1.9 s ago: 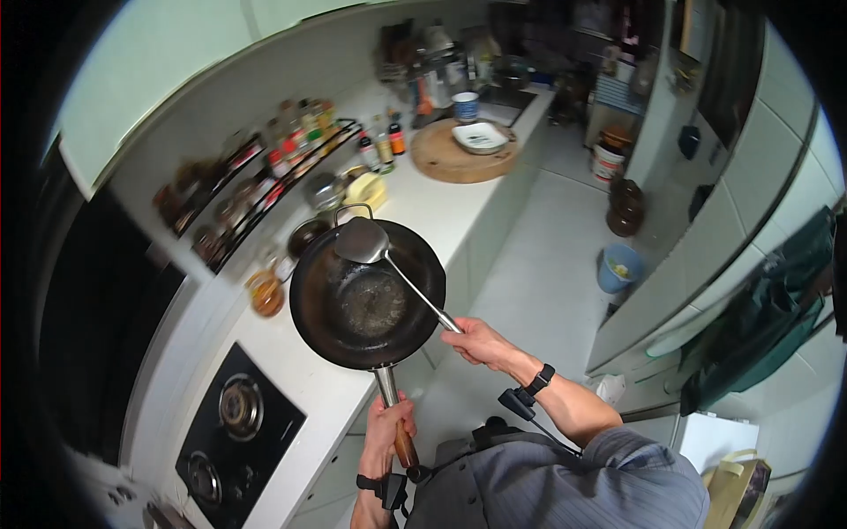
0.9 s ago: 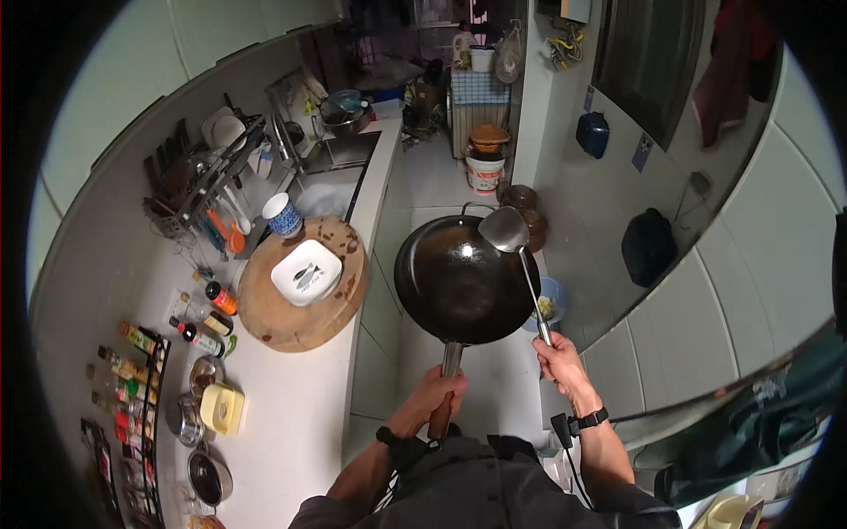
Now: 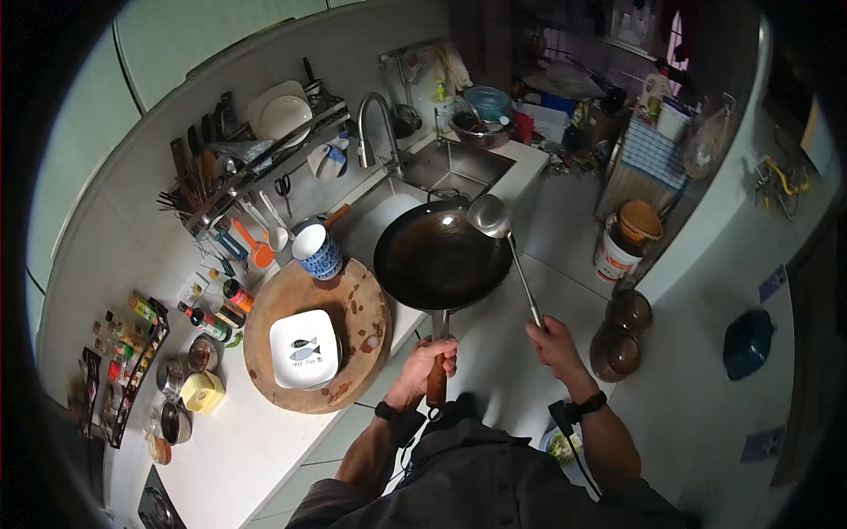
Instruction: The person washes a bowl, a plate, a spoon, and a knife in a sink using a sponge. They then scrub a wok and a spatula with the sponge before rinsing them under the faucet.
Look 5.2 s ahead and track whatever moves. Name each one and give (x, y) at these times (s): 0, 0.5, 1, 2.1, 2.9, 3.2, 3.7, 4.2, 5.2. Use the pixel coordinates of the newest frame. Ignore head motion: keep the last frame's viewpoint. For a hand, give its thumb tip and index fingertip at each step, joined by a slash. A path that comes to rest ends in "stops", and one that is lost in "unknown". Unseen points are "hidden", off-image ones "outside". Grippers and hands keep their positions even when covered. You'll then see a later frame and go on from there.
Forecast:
black wok with wooden handle: (442, 257) (414, 205) (397, 216) (399, 196) (382, 194) (383, 198) (388, 208) (394, 220) (393, 225)
metal spatula: (513, 250) (445, 166) (408, 163) (404, 162) (404, 162) (404, 162) (404, 162) (404, 162) (405, 185)
blue and white dishcloth: hidden hidden hidden hidden hidden (407, 250) (401, 184) (400, 190) (414, 234)
left hand: (452, 341)/(451, 345) (426, 242)/(429, 245) (410, 230)/(408, 237) (385, 201)/(396, 196) (350, 195)/(357, 190) (351, 208)/(362, 202) (368, 239)/(378, 230) (391, 270)/(393, 261) (420, 221)/(422, 220)
right hand: (530, 325)/(538, 336) (481, 224)/(486, 232) (448, 207)/(450, 211) (426, 195)/(431, 208) (409, 260)/(404, 256) (414, 258)/(417, 256) (407, 177)/(404, 181) (404, 186)/(407, 187) (405, 226)/(410, 230)

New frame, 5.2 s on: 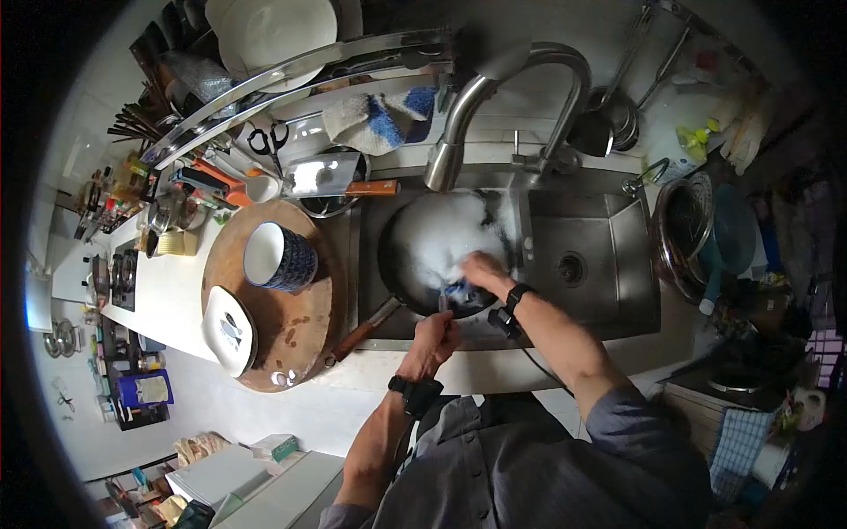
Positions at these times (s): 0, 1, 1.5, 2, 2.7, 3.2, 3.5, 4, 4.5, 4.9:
metal spatula: (443, 296) (422, 295) (413, 289) (420, 285) (414, 283) (421, 277) (423, 266) (419, 270) (407, 276) (412, 277)
blue and white dishcloth: (459, 283) (438, 273) (458, 255) (453, 244) (457, 243) (439, 268) (457, 258) (453, 268) (467, 255) (443, 255)
left hand: (451, 311)/(452, 316) (436, 332)/(432, 341) (433, 331)/(431, 337) (435, 344)/(431, 348) (430, 333)/(426, 339) (439, 327)/(435, 329) (434, 329)/(429, 332) (429, 291)/(442, 294) (427, 313)/(434, 314) (436, 314)/(433, 306)
right hand: (459, 264)/(465, 268) (445, 273)/(439, 265) (452, 273)/(437, 264) (458, 251)/(449, 236) (457, 250)/(449, 234) (456, 248)/(453, 248) (461, 240)/(468, 235) (449, 251)/(472, 249) (464, 234)/(481, 221) (437, 233)/(435, 226)

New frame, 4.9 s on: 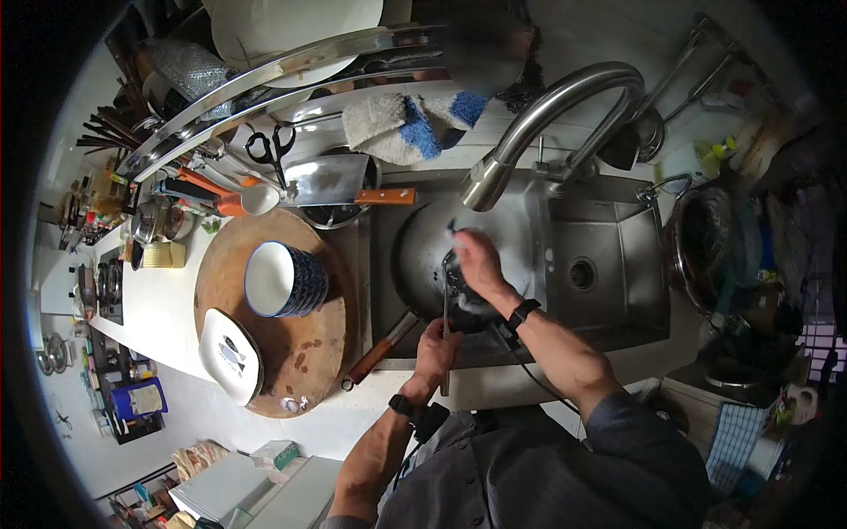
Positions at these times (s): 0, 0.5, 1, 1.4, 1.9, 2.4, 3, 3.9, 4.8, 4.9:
metal spatula: (446, 304) (447, 301) (449, 305) (455, 296) (458, 290) (464, 280) (478, 262) (461, 300) (406, 295) (406, 296)
blue and white dishcloth: (466, 271) (482, 273) (462, 272) (494, 270) (457, 270) (446, 279) (451, 295) hidden (478, 273) (489, 259)
left hand: (460, 334)/(455, 324) (440, 349)/(442, 325) (433, 350)/(437, 324) (438, 345)/(446, 322) (452, 327)/(453, 308) (464, 313)/(479, 314) (459, 305)/(466, 334) (506, 315)/(491, 294) (418, 305)/(427, 305) (418, 304)/(423, 301)
right hand: (459, 247)/(457, 239) (474, 259)/(474, 259) (454, 272)/(450, 269) (480, 249)/(487, 262) (480, 240)/(464, 246) (463, 239)/(462, 249) (472, 257)/(475, 275) (466, 314)/(471, 298) (477, 279)/(477, 270) (483, 267)/(492, 259)

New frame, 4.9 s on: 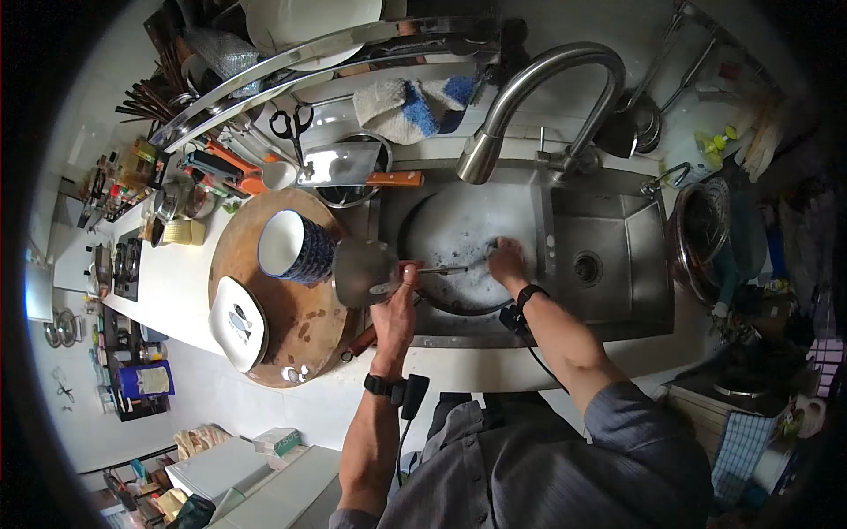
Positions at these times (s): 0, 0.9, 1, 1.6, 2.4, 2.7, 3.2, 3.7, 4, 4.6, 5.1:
metal spatula: (408, 271) (419, 256) (418, 253) (417, 199) (320, 191) (324, 185) (331, 178) stops
blue and white dishcloth: (495, 249) (469, 280) (471, 281) (480, 267) (480, 267) (480, 267) (443, 250) (444, 272) (421, 278) (502, 262) (443, 286)
left hand: (413, 266)/(419, 267) (416, 248)/(430, 252) (411, 243)/(426, 247) (424, 253)/(426, 246) (410, 303)/(416, 303) (413, 304)/(418, 305) (403, 305)/(400, 297) (397, 313)/(398, 304) (402, 311)/(405, 301) (410, 302)/(407, 298) (410, 302)/(406, 297)
right hand: (488, 254)/(497, 247) (473, 285)/(467, 274) (472, 289)/(471, 275) (476, 245)/(480, 233) (357, 179)/(359, 177) (363, 170)/(358, 161) (426, 266)/(423, 260) (434, 278)/(435, 278) (418, 283)/(418, 286) (506, 282)/(502, 281) (435, 289)/(435, 289)

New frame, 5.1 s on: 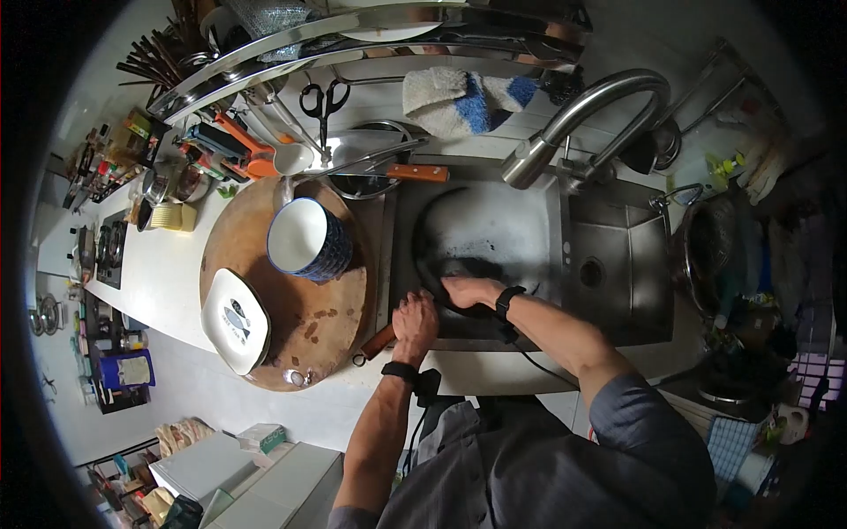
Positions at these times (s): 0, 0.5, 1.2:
blue and white dishcloth: (450, 286) (466, 256) (438, 281)
right hand: (449, 290)/(447, 289) (467, 264)/(466, 256) (451, 289)/(443, 288)

